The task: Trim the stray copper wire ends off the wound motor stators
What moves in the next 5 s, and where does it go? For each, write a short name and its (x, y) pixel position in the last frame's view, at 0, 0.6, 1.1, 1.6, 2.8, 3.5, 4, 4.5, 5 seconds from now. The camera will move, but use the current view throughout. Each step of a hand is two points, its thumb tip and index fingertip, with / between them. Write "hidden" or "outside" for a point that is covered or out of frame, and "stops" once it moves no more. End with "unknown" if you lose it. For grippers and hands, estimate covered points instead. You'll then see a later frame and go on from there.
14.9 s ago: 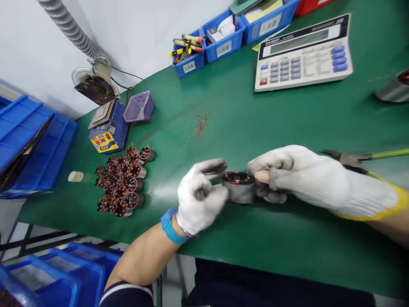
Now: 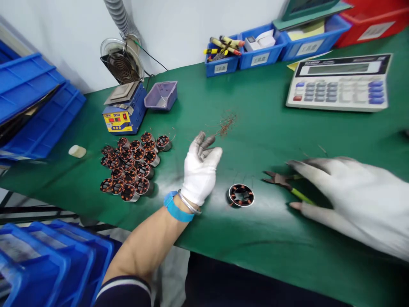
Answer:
copper-wound motor stator: (240, 196) outside hidden hidden hidden hidden hidden hidden hidden
copper-wound motor stator: (164, 143) (164, 143) (164, 143) (179, 142) (135, 136) (247, 184) (255, 185) (258, 185) (262, 188)
left hand: (222, 148)/(207, 132) (178, 143)/(163, 150) (185, 157)/(170, 134) (178, 145)/(170, 137) (154, 125)/(139, 117) (263, 198)/(240, 178) (260, 199)/(253, 165) (265, 202)/(242, 149) (266, 205)/(236, 146)
right hand: (285, 198)/(283, 167) outside unknown

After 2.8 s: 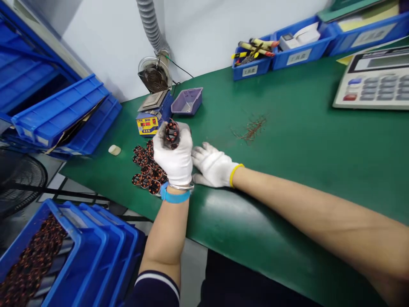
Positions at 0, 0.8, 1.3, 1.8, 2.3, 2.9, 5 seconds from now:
copper-wound motor stator: (171, 135) (274, 186) (283, 188) (285, 188) (291, 191) (288, 191) (289, 186)
left hand: (181, 127)/(169, 120) (294, 205)/(267, 182) (291, 207)/(285, 170) (297, 210)/(271, 152) (298, 213)/(265, 149) (296, 213)/(272, 152) (275, 197)/(280, 193)

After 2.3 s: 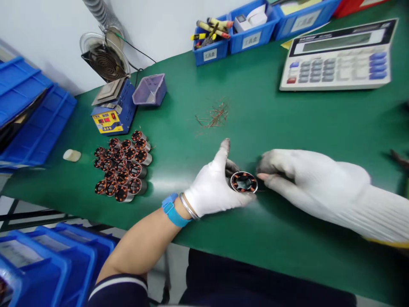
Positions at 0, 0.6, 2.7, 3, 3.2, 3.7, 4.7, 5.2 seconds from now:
copper-wound motor stator: (243, 182) (241, 183) (239, 180) (239, 182) (239, 180) (246, 183) (245, 161) (243, 171)
left hand: (255, 197)/(225, 139) (253, 197)/(232, 141) (236, 184)/(240, 181) (239, 185)/(240, 180) (239, 182)/(239, 180) (246, 187)/(242, 185) (249, 192)/(240, 167) (246, 179)/(225, 174)
right hand: (259, 172)/(262, 179) (249, 173)/(245, 169) (257, 174)/(258, 179) unknown

